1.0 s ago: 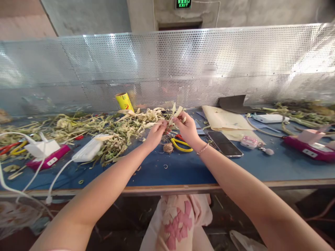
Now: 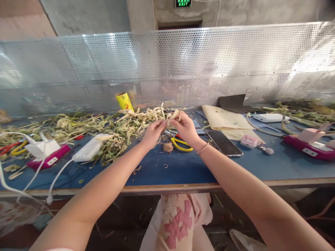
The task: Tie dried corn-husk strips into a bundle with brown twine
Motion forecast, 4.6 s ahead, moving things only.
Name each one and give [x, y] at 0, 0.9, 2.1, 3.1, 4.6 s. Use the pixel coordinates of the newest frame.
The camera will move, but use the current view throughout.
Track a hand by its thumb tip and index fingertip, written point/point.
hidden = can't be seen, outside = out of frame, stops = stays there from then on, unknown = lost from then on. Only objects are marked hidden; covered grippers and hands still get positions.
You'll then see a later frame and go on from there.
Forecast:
left hand: [168, 123]/[169, 125] [168, 123]/[165, 127] [164, 120]/[164, 125] [170, 127]/[167, 129] [163, 122]/[161, 125]
right hand: [171, 120]/[172, 124] [177, 115]/[179, 120] [170, 123]/[168, 126] [170, 121]/[177, 127] [174, 120]/[177, 119]

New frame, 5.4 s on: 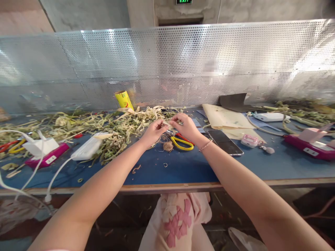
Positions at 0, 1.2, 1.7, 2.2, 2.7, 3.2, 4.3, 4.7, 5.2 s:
left hand: [171, 126]/[166, 129] [168, 125]/[163, 130] [170, 125]/[164, 131] [168, 125]/[163, 131] [168, 125]/[163, 131] stops
right hand: [170, 122]/[172, 125] [171, 120]/[168, 124] [171, 119]/[171, 124] [177, 114]/[167, 120] [168, 124]/[169, 124] [167, 127]/[167, 124] [169, 127]/[172, 129] stops

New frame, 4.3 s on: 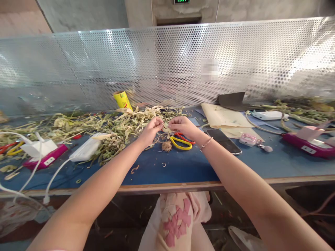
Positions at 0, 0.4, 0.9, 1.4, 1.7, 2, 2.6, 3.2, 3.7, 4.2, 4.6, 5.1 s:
left hand: [164, 125]/[162, 125] [163, 125]/[161, 124] [164, 125]/[161, 125] [164, 124]/[162, 127] [167, 127]/[164, 128] [166, 126]/[163, 128] [166, 125]/[164, 128] [165, 126]/[163, 130] [162, 124]/[161, 128] [162, 123]/[161, 127] [161, 120]/[160, 125] [158, 120]/[157, 123]
right hand: [167, 127]/[170, 129] [167, 127]/[170, 128] [167, 126]/[170, 127] [166, 124]/[169, 126] [166, 124]/[170, 128] [167, 123]/[169, 127] [167, 124]/[167, 128] [167, 124]/[170, 128] [170, 118]/[173, 123] [172, 118]/[172, 121] [171, 118]/[172, 122] [167, 121]/[168, 124]

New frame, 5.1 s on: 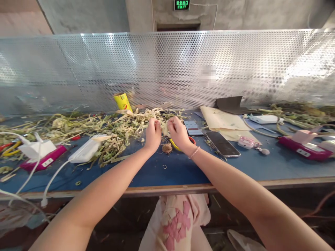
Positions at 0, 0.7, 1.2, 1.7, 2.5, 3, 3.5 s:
left hand: [159, 122]/[158, 125] [165, 124]/[163, 126] [163, 123]/[161, 126] [163, 122]/[161, 126] [159, 121]/[159, 126] [164, 123]/[162, 126] [166, 126]/[166, 128]
right hand: [168, 123]/[169, 126] [178, 116]/[179, 120] [170, 120]/[175, 128] [168, 123]/[171, 129] [165, 126]/[168, 131] [172, 120]/[173, 125] [171, 121]/[173, 126]

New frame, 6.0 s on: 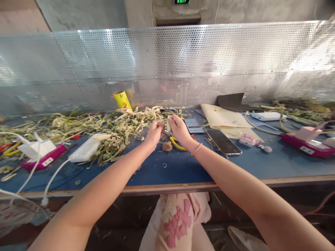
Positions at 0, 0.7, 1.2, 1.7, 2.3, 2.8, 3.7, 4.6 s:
bundle of dried corn-husk strips: [166, 123] [167, 122] [170, 121] [166, 121] [173, 119] [169, 123] [172, 119] [172, 120]
left hand: [163, 123]/[162, 126] [162, 121]/[160, 125] [165, 124]/[163, 127] [164, 121]/[160, 125] [168, 124]/[165, 126] [163, 126]/[163, 128] [169, 125]/[167, 126] [172, 125]/[168, 126]

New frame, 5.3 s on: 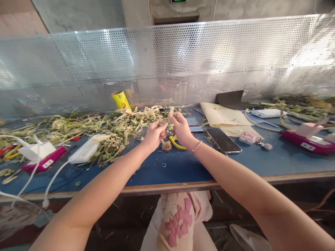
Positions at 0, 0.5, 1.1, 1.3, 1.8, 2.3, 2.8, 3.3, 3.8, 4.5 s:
left hand: [170, 123]/[164, 126] [165, 119]/[159, 124] [164, 118]/[160, 123] [168, 120]/[163, 124] [163, 119]/[160, 122] [161, 119]/[163, 120] [166, 119]/[161, 125] [167, 122]/[165, 129] [165, 120]/[162, 125] [157, 116]/[162, 121]
right hand: [168, 115]/[171, 120] [170, 113]/[173, 119] [174, 112]/[178, 119] [177, 111]/[180, 118] [168, 117]/[174, 124] [167, 114]/[172, 121] [167, 115]/[172, 122] [167, 119]/[172, 124] [167, 118]/[172, 124] [170, 119]/[175, 122]

